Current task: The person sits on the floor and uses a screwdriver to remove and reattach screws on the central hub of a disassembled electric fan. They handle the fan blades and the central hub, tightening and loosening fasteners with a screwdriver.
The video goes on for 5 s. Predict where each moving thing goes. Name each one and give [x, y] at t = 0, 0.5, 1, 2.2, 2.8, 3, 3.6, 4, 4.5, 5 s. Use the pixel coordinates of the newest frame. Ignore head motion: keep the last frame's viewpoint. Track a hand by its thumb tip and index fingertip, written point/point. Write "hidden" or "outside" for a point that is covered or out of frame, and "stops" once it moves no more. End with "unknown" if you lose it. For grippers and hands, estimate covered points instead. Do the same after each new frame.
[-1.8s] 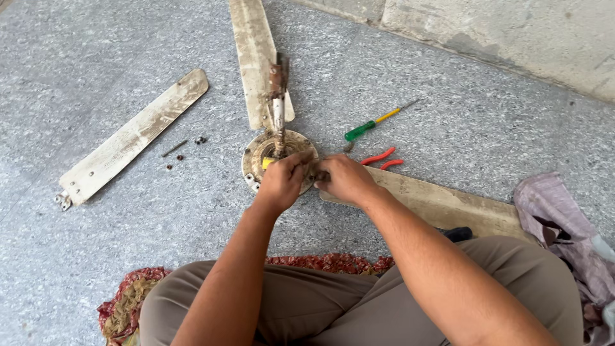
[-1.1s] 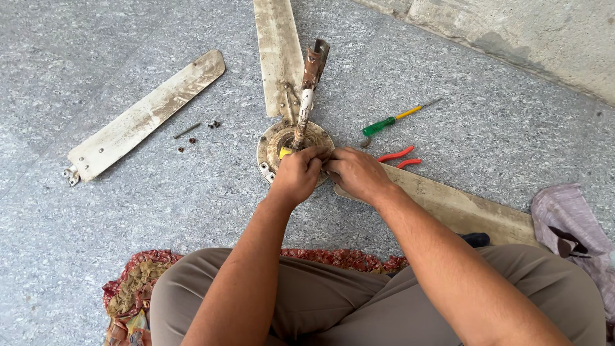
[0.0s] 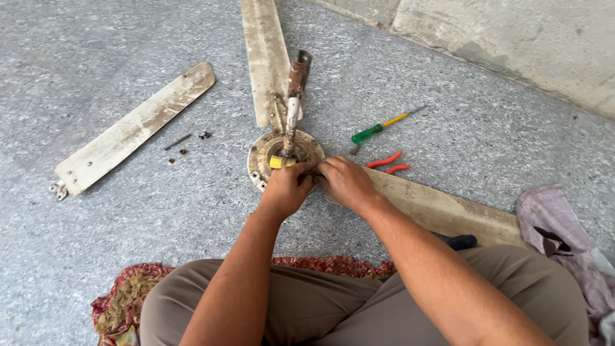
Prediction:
small metal screw: hidden hidden [314, 170] [309, 138] [308, 135] [305, 135] [301, 139] [297, 138] [295, 136] [267, 130]
left hand: [309, 180]/[310, 167] [307, 181]/[309, 168] [307, 180]/[307, 167] [297, 143]/[303, 135] [300, 143]/[305, 134] [299, 142]/[303, 136] [292, 141]/[297, 137] [286, 140]/[292, 137] [285, 139]/[291, 136] [256, 132]/[262, 129]
right hand: [325, 180]/[324, 175] [323, 185]/[319, 175] [320, 174]/[315, 165] [321, 137]/[316, 132] [320, 135]/[317, 132] [317, 137]/[314, 134] [313, 140]/[310, 132] [310, 142]/[307, 132] [307, 141]/[304, 131] [280, 135]/[276, 123]

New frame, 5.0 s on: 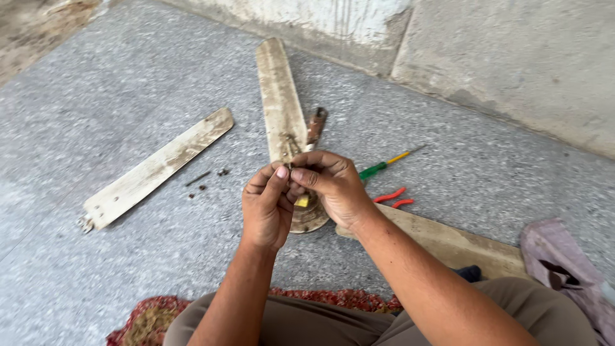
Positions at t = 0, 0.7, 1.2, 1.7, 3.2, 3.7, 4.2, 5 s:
small metal screw: [289, 168] [205, 184] [210, 198] hidden hidden hidden hidden hidden
left hand: [279, 169]/[284, 167] [196, 189]/[203, 187] [202, 201]/[209, 202] [222, 184]/[223, 188] [225, 192]/[210, 175] [221, 196]/[202, 175] [251, 204]/[225, 176] [282, 224]/[255, 189]
right hand: [301, 173]/[297, 162] [212, 189]/[209, 182] [214, 201]/[215, 198] [240, 183]/[240, 179] [234, 193]/[231, 171] [228, 193]/[228, 166] [254, 202]/[250, 171] [286, 218]/[282, 182]

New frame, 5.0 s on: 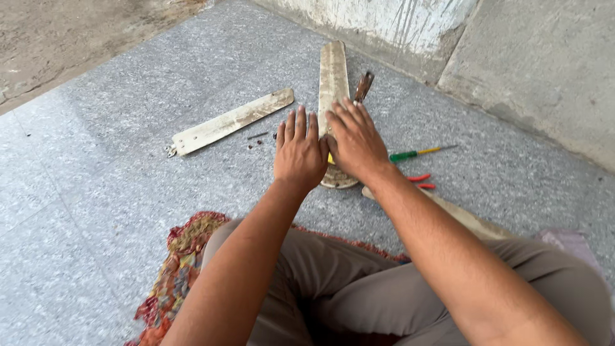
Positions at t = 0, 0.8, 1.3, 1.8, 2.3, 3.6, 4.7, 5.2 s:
dirty cream ceiling fan with two blades and downrod: [336, 168] [336, 168] [336, 168] [336, 168] [345, 157] [322, 152] stops
green-handled screwdriver with yellow shaft: [420, 153] [420, 153] [420, 153] [420, 153] [420, 153] [420, 153] [425, 150] [375, 128]
left hand: [325, 138]/[310, 113] [334, 132]/[327, 108] [335, 125]/[329, 102] [356, 127]/[337, 108] [346, 126]/[340, 124] [326, 117]/[319, 118] [326, 165]/[293, 146] [322, 172]/[288, 163]
right hand: [327, 137]/[329, 112] [337, 131]/[340, 112] [342, 132]/[343, 119] [368, 141]/[372, 120] [384, 163]/[390, 145] [334, 199]/[351, 169] [405, 167]/[392, 154] [372, 133]/[371, 119]

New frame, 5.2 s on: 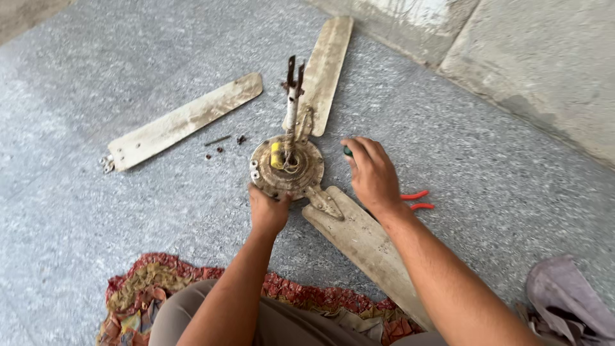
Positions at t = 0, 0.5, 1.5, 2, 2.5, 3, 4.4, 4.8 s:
dirty cream ceiling fan with two blades and downrod: [286, 167] [284, 163] [283, 175] [285, 180] [282, 179] [282, 179] [279, 183] [279, 183]
green-handled screwdriver with yellow shaft: [349, 152] [350, 161] [362, 161] [352, 165] [347, 166] [342, 169] [324, 175] [324, 173]
left hand: [289, 194]/[248, 183] [280, 182]/[272, 185] [282, 192]/[281, 196] [273, 189]/[238, 183] [297, 196]/[295, 192] [298, 192]/[294, 190] [314, 178]/[316, 172] [312, 177]/[313, 171]
right hand: [345, 156]/[344, 139] [360, 143]/[369, 132] [391, 131]/[389, 134] [372, 138]/[377, 140] [367, 137]/[373, 139] [358, 140]/[365, 140] [328, 151]/[340, 147] [331, 148]/[343, 144]

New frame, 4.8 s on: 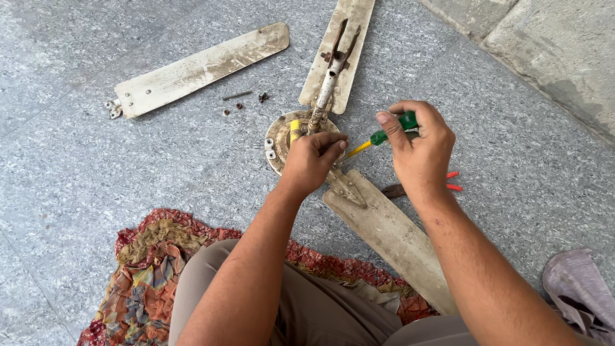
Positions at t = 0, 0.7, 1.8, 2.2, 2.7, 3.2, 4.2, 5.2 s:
left hand: [345, 145]/[345, 139] [356, 153]/[360, 145] [375, 153]/[374, 144] [381, 148]/[378, 151] [387, 142]/[389, 134] [391, 143]/[383, 151] [382, 141]/[379, 145] [374, 147]/[373, 148]
right hand: [378, 116]/[390, 113] [373, 122]/[386, 113] [388, 121]/[371, 115] [381, 125]/[364, 120] [380, 128]/[369, 123] [384, 127]/[370, 115] [375, 130]/[357, 115] [378, 135]/[357, 131]

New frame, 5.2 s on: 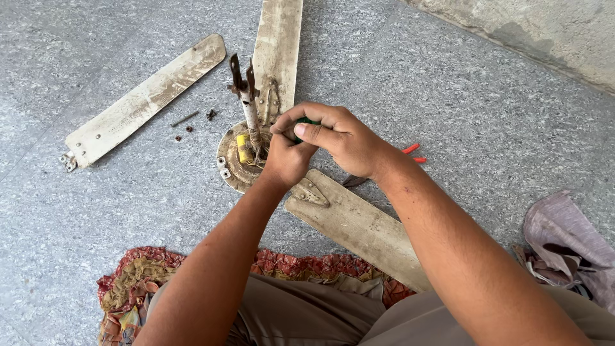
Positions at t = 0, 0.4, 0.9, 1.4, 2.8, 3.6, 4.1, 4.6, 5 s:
left hand: [318, 137]/[318, 138] [320, 140]/[322, 133] [330, 140]/[329, 135] [316, 136]/[319, 127] [316, 136]/[318, 124] [324, 143]/[328, 138] [323, 140]/[325, 129] [316, 135]/[324, 135] [323, 145]/[326, 145]
right hand: [298, 130]/[280, 130] [299, 129]/[283, 129] [310, 124]/[288, 127] [300, 124]/[279, 120] [295, 122]/[275, 124] [299, 121]/[280, 130] [300, 123]/[276, 127] [288, 129]/[279, 133] [303, 124]/[292, 131]

